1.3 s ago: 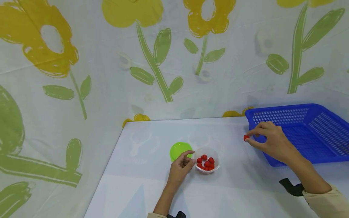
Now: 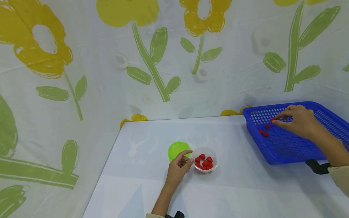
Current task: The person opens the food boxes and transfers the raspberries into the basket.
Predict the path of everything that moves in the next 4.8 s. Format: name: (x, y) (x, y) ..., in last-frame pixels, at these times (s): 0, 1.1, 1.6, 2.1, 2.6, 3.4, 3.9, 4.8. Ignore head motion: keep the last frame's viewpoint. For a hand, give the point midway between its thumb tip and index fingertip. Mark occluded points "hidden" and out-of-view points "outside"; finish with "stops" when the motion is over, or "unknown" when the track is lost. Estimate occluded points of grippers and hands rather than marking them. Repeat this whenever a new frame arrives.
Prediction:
red raspberry: (272, 121) (270, 121) (272, 128) (274, 134) stops

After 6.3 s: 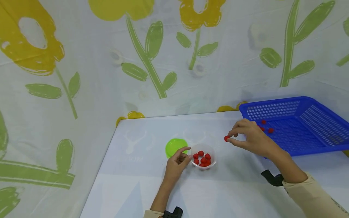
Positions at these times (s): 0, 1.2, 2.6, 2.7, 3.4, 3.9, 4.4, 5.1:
red raspberry: (226, 139) (258, 126) (266, 130) (266, 130) (265, 136) stops
right hand: (228, 143) (260, 130) (268, 132) (267, 133) (266, 137) (263, 131) (246, 138) (216, 153)

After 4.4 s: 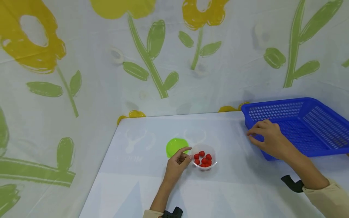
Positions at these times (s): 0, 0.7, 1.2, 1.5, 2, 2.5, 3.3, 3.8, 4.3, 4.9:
red raspberry: (204, 160) (204, 160) (204, 160) (204, 160) (204, 160) (204, 158) (210, 152) (228, 141) (246, 134) (265, 129)
right hand: (248, 140) (218, 155) (209, 160) (206, 160) (204, 163) (204, 162) (210, 155) (229, 145) (249, 138) (269, 133)

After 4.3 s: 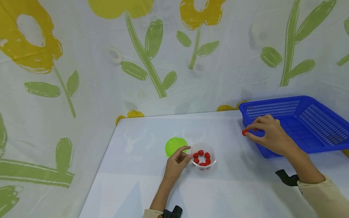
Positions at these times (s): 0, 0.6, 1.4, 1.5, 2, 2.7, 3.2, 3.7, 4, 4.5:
red raspberry: (244, 132) (263, 128) (270, 131) (270, 131) (272, 133) (271, 136) stops
right hand: (247, 136) (267, 131) (271, 132) (271, 133) (272, 136) (269, 132) (258, 132) (226, 147) (212, 154) (206, 156)

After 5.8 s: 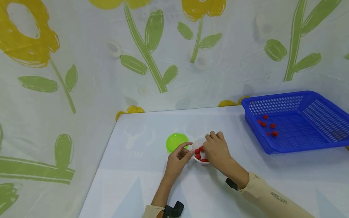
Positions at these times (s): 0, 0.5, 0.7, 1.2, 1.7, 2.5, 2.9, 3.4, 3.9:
red raspberry: hidden hidden (207, 149) (215, 143) (229, 137) (253, 127) (266, 121) (275, 124) (277, 127)
right hand: (209, 151) (207, 153) (206, 152) (215, 146) (230, 141) (255, 131) (268, 125) (277, 125) (275, 130)

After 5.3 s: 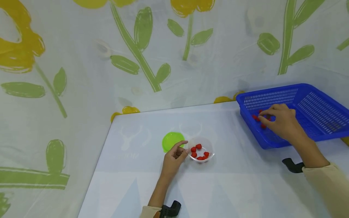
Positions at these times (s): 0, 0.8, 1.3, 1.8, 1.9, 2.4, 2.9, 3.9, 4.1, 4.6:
red raspberry: (198, 147) (198, 147) (198, 147) (198, 147) (198, 146) (198, 147) (198, 146) (205, 140) (216, 134) (239, 122)
right hand: (260, 119) (215, 145) (201, 151) (198, 149) (200, 149) (201, 148) (201, 149) (206, 143) (217, 137) (241, 127)

